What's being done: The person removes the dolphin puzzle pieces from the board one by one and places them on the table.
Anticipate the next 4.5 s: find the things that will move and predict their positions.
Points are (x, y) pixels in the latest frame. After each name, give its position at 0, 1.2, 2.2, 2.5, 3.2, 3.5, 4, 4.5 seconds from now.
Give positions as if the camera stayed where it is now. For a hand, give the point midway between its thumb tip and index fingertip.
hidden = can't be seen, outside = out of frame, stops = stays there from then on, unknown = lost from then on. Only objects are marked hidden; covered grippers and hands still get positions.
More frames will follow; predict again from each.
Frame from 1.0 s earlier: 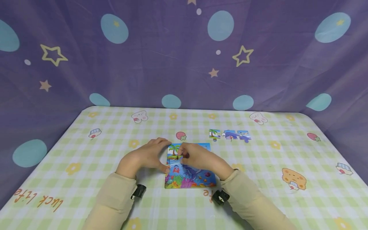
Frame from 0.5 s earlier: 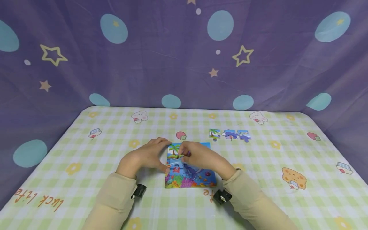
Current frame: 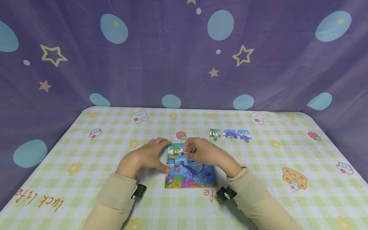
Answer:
blue water puzzle edge piece: (181, 159) (199, 146) (213, 144) (217, 144) (220, 147) (218, 145) (218, 146) (217, 148)
right hand: (181, 155) (199, 145) (212, 140) (216, 139) stops

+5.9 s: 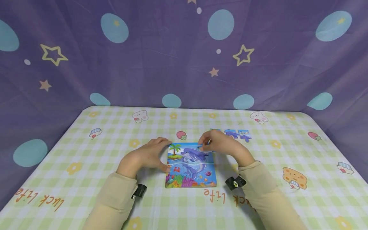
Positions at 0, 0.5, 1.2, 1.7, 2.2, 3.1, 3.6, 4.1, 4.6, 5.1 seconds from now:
dolphin body puzzle piece with tabs: (190, 164) (190, 164) (190, 164) (189, 163) (190, 161) (189, 158) (189, 157) (189, 157) stops
right hand: (196, 148) (189, 154) (188, 159) (187, 159) (188, 159) (187, 154) stops

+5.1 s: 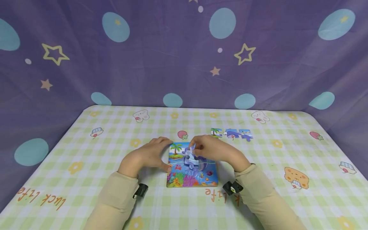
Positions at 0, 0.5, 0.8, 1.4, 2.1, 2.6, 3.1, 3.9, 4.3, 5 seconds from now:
dolphin body puzzle piece with tabs: (191, 159) (194, 155) (198, 152) (205, 147) (215, 146) (220, 145) (223, 145) (230, 144) (233, 143) (234, 147)
right hand: (187, 152) (190, 149) (194, 146) (200, 142) (210, 140) (215, 139) (219, 137) (225, 135) (228, 135) (229, 139)

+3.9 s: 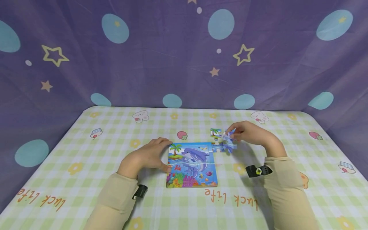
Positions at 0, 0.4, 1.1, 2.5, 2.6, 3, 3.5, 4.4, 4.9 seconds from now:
right hand: (224, 135) (227, 136) (229, 139) (225, 138) (222, 137) (211, 140) (201, 150) (197, 162) (197, 162)

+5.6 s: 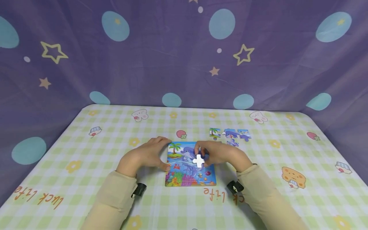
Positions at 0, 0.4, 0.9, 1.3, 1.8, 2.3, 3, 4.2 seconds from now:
blue puzzle edge piece with dolphin back: (200, 161) (200, 161) (199, 161) (200, 160) (200, 160) (200, 161) (211, 154) (233, 145)
right hand: (195, 160) (195, 160) (195, 160) (197, 157) (196, 160) (196, 160) (208, 150) (230, 142)

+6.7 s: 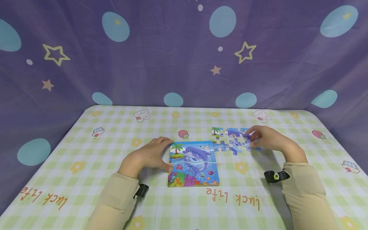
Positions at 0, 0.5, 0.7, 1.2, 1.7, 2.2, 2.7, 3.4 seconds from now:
right hand: (243, 139) (237, 138) (231, 139) (215, 143) (204, 150) (194, 159) (184, 166) (175, 170)

